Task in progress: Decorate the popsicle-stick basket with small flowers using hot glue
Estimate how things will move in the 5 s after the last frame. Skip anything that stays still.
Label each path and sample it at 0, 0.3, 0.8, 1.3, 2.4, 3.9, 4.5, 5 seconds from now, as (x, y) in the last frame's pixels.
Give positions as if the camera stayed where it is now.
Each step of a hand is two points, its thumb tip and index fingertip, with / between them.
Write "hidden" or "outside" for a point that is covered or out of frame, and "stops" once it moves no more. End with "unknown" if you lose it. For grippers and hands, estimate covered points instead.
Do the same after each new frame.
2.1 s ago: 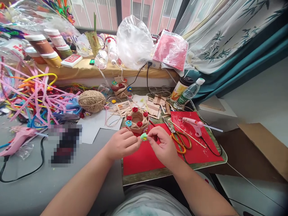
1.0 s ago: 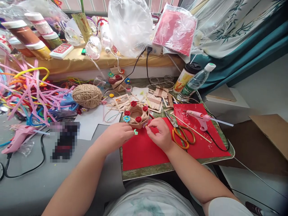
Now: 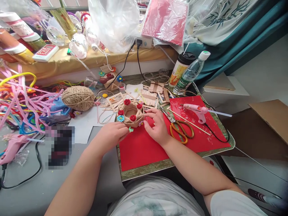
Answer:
left hand: (126, 131)/(124, 137) (127, 131)/(125, 135) (127, 130)/(126, 134) (128, 129)/(126, 132) (130, 132)/(118, 106) (130, 128)/(120, 106) stops
right hand: (146, 121)/(145, 116) (142, 126)/(139, 121) (137, 130)/(135, 120) (133, 129)/(134, 111) (133, 127)/(133, 112) (135, 126)/(137, 119) (136, 127)/(137, 119) (134, 127)/(133, 125)

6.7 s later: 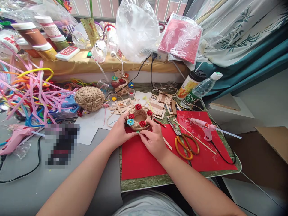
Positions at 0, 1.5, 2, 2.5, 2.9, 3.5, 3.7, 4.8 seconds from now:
right hand: (142, 133)/(139, 133) (143, 132)/(143, 133) (144, 132)/(145, 131) (144, 131)/(145, 131) (144, 132)/(147, 130) (145, 130)/(147, 130) (145, 133)/(148, 130) (143, 135)/(143, 139)

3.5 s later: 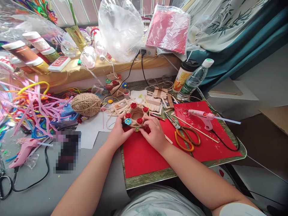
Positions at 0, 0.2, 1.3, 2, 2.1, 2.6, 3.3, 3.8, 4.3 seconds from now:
right hand: (142, 128)/(144, 128) (143, 131)/(144, 128) (141, 133)/(142, 137) (142, 129)/(146, 117) (141, 129)/(144, 117) (141, 127)/(143, 115) stops

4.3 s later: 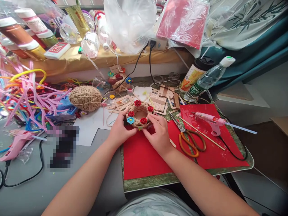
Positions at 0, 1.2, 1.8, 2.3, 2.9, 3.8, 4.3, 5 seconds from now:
small green flower: (140, 129) (139, 129) (133, 131) (133, 131) (133, 131) (132, 130) (135, 129) (134, 131)
left hand: (135, 128)/(130, 111) (139, 131)/(127, 107) (129, 127)/(123, 105) (117, 119)/(118, 119) (120, 127)/(121, 123) (134, 136)/(125, 112) (136, 130)/(129, 114) (138, 137)/(126, 110)
right hand: (146, 127)/(147, 115) (157, 125)/(156, 114) (155, 124)/(156, 120) (158, 123)/(155, 125) (164, 131)/(159, 127) (144, 134)/(151, 113) (145, 130)/(150, 113) (146, 136)/(152, 111)

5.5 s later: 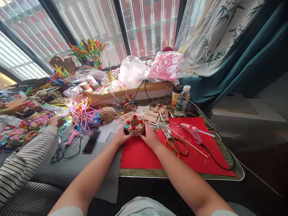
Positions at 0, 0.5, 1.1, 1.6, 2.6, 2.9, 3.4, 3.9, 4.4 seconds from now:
small green flower: (131, 134) (131, 133) (129, 137) (129, 138) (129, 140) stops
popsicle-stick basket with flowers: (135, 126) (134, 126) (133, 128) (133, 128) (133, 131) stops
left hand: (134, 135)/(129, 122) (133, 135)/(129, 122) (127, 141)/(125, 124) (128, 140)/(126, 122) (124, 133)/(126, 127) (122, 126)/(127, 123) (122, 144)/(124, 122) (128, 141)/(127, 123) (128, 140)/(127, 123)
right hand: (140, 135)/(143, 122) (140, 135)/(142, 121) (138, 137)/(141, 124) (137, 139)/(141, 124) (143, 132)/(140, 128) (144, 135)/(141, 124) (137, 140)/(142, 123) (134, 142)/(139, 124) (134, 141)/(139, 123)

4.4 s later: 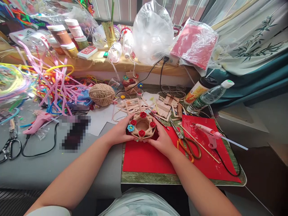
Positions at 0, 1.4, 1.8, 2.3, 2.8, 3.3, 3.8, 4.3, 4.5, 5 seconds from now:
left hand: (136, 138)/(135, 113) (134, 139)/(134, 113) (136, 137)/(136, 112) (136, 138)/(134, 112) (136, 140)/(134, 112) (138, 138)/(135, 112) (129, 126)/(128, 111) (126, 118)/(124, 122) (125, 119)/(124, 122) (150, 210)/(159, 169)
right hand: (144, 140)/(153, 117) (146, 141)/(155, 117) (146, 140)/(155, 116) (148, 139)/(154, 117) (147, 141)/(155, 117) (146, 139)/(155, 117) (151, 139)/(160, 118) (179, 143)/(177, 143) (230, 142)/(230, 140) outside

